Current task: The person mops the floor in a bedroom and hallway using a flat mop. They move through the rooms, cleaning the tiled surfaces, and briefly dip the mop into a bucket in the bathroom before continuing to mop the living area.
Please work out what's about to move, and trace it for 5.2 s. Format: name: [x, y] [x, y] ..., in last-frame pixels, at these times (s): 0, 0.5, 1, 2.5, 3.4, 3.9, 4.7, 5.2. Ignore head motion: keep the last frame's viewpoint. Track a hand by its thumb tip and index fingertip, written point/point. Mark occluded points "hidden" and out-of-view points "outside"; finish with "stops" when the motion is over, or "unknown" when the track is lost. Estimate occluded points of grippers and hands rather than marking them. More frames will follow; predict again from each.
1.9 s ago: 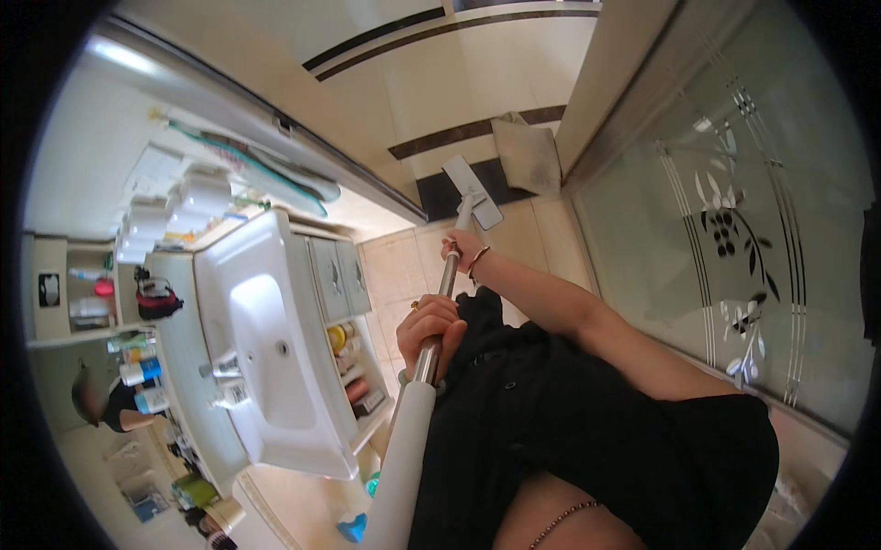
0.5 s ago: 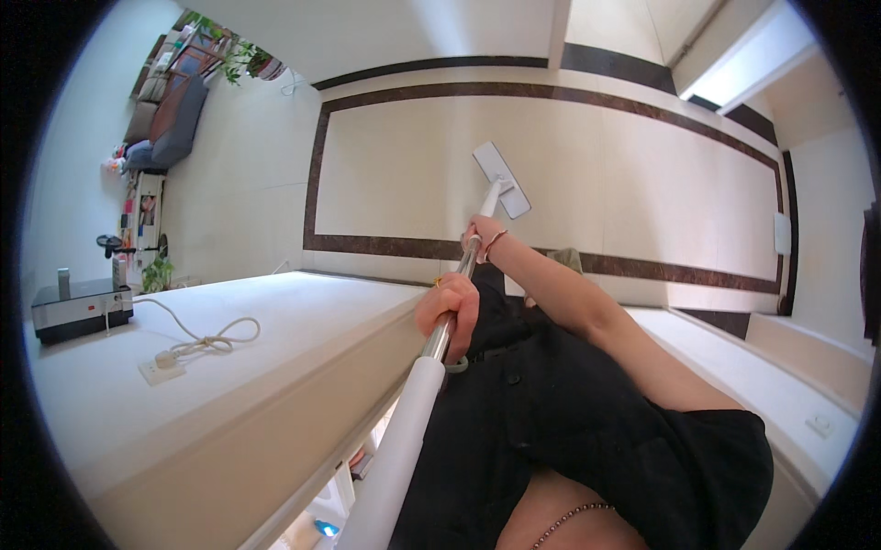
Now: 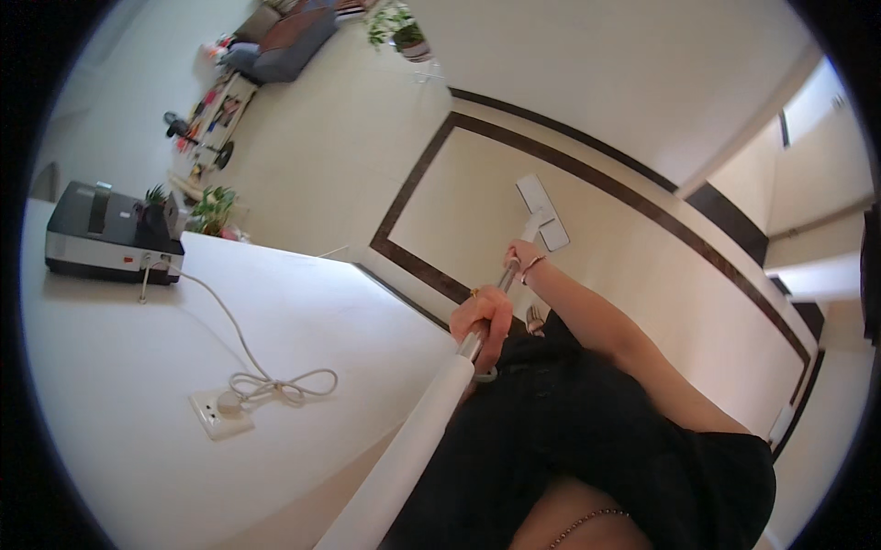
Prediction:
white flat mop with metal pole: [507, 279] [437, 173] [379, 130] [270, 165] [316, 203] [190, 170] [198, 185] [180, 177]
left hand: [507, 306]/[493, 324] [416, 146]/[418, 159] [342, 87]/[346, 94] [240, 131]/[235, 133] [189, 195]/[189, 197] [154, 228]/[146, 244] [149, 260]/[148, 282] [138, 234]/[131, 249]
right hand: [507, 245]/[513, 248] [440, 180]/[443, 178] [397, 160]/[394, 156] [293, 193]/[292, 192] [296, 214]/[305, 215] [179, 219]/[175, 234] [160, 280]/[143, 296] [164, 245]/[158, 258]

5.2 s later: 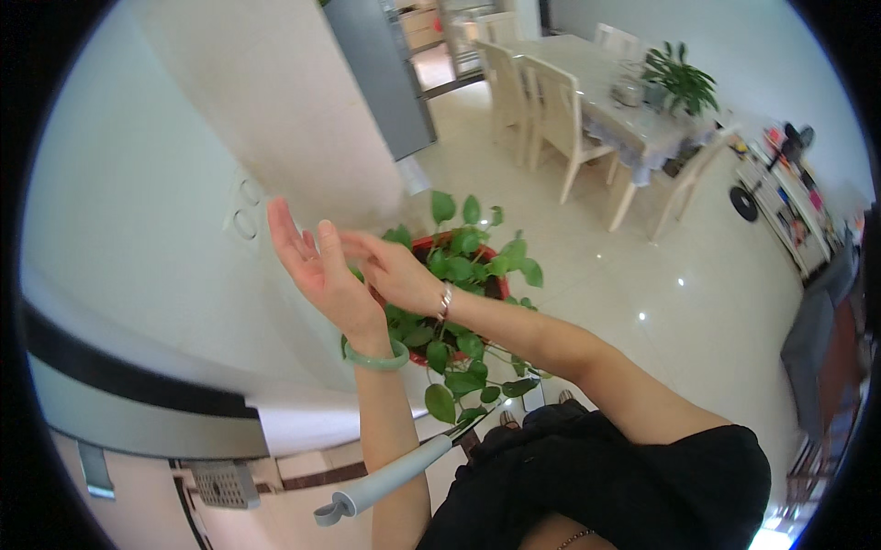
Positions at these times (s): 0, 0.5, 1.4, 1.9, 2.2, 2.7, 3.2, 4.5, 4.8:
white flat mop with metal pole: [465, 429] [517, 425] [613, 350] [715, 332] [710, 318] [755, 276] [757, 222] [745, 133] [739, 122]
left hand: [320, 226]/[279, 203] [618, 183]/[625, 161] [728, 302]/[730, 330] [776, 298]/[767, 302] [788, 277]/[778, 282] [805, 220]/[796, 222] [791, 168]/[785, 172] [764, 100]/[759, 102] [758, 90]/[754, 92]
right hand: [363, 265]/[342, 238] [527, 424]/[518, 383] [604, 353]/[614, 356] [679, 355]/[689, 343] [693, 348]/[684, 344] [733, 319]/[732, 318] [740, 264]/[739, 260] [734, 160]/[732, 155] [725, 146]/[724, 143]

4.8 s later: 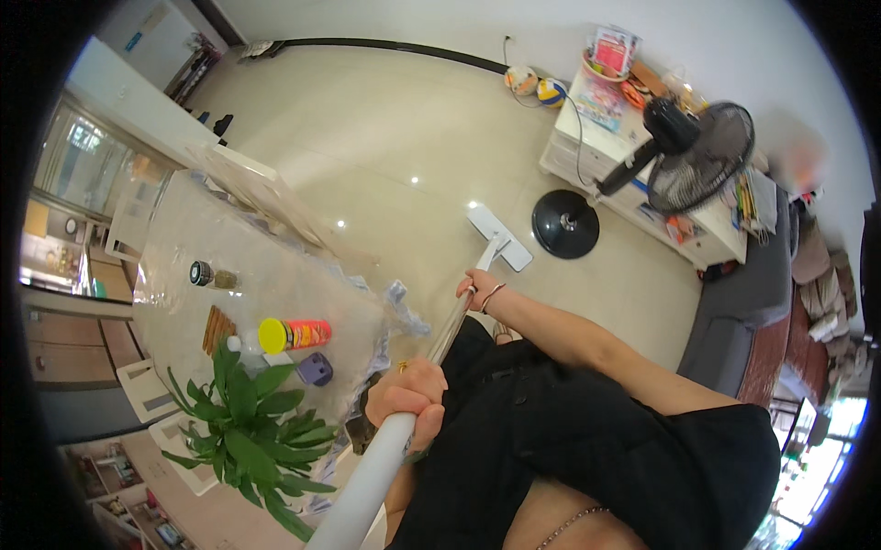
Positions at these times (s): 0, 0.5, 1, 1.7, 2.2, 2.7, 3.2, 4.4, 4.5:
white flat mop with metal pole: [449, 330] [410, 172] [361, 99] [298, 55] [276, 34] [255, 25] [239, 27] [203, 40] [202, 41]
left hand: [440, 414]/[426, 409] [371, 121]/[362, 130] [327, 47]/[317, 51] [274, 11]/[269, 14] [256, 4]/[252, 6] outside [224, 4]/[220, 6] [194, 22]/[191, 24] [193, 24]/[190, 26]
right hand: [467, 268]/[458, 275] [439, 169]/[433, 173] [389, 120]/[388, 120] [323, 77]/[323, 75] [298, 54]/[295, 53] [272, 44]/[271, 42] [256, 44]/[254, 42] [214, 52]/[214, 56] [213, 53]/[212, 57]

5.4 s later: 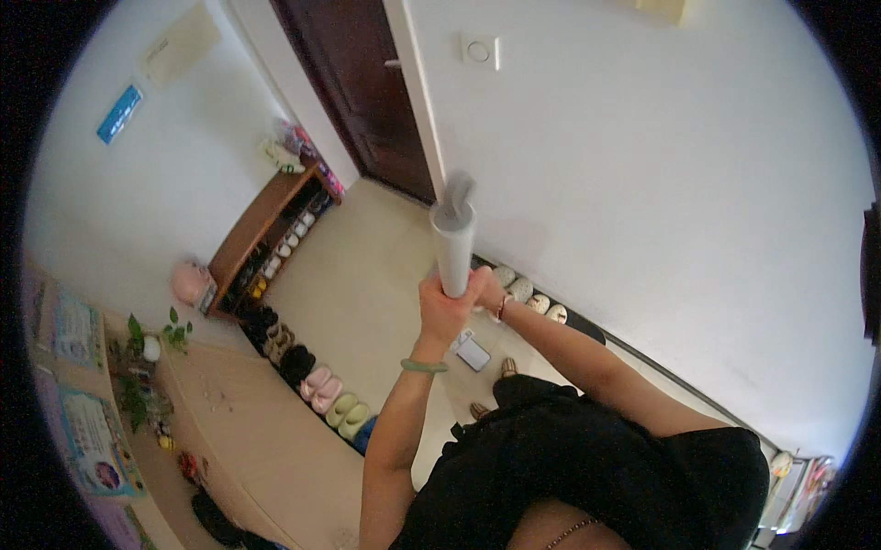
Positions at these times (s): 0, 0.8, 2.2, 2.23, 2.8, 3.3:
white flat mop with metal pole: [458, 293] [440, 196] [423, 183] [418, 187] [309, 220] [315, 217]
left hand: [481, 271]/[473, 284] [458, 128]/[454, 126] [441, 103]/[446, 82] [435, 104]/[441, 83] [284, 158]/[287, 162] [282, 193]/[279, 202]
right hand: [453, 276]/[456, 264] [477, 74]/[457, 108] [446, 155]/[447, 167] [437, 177]/[436, 184] [316, 249]/[328, 249] [340, 235]/[339, 230]

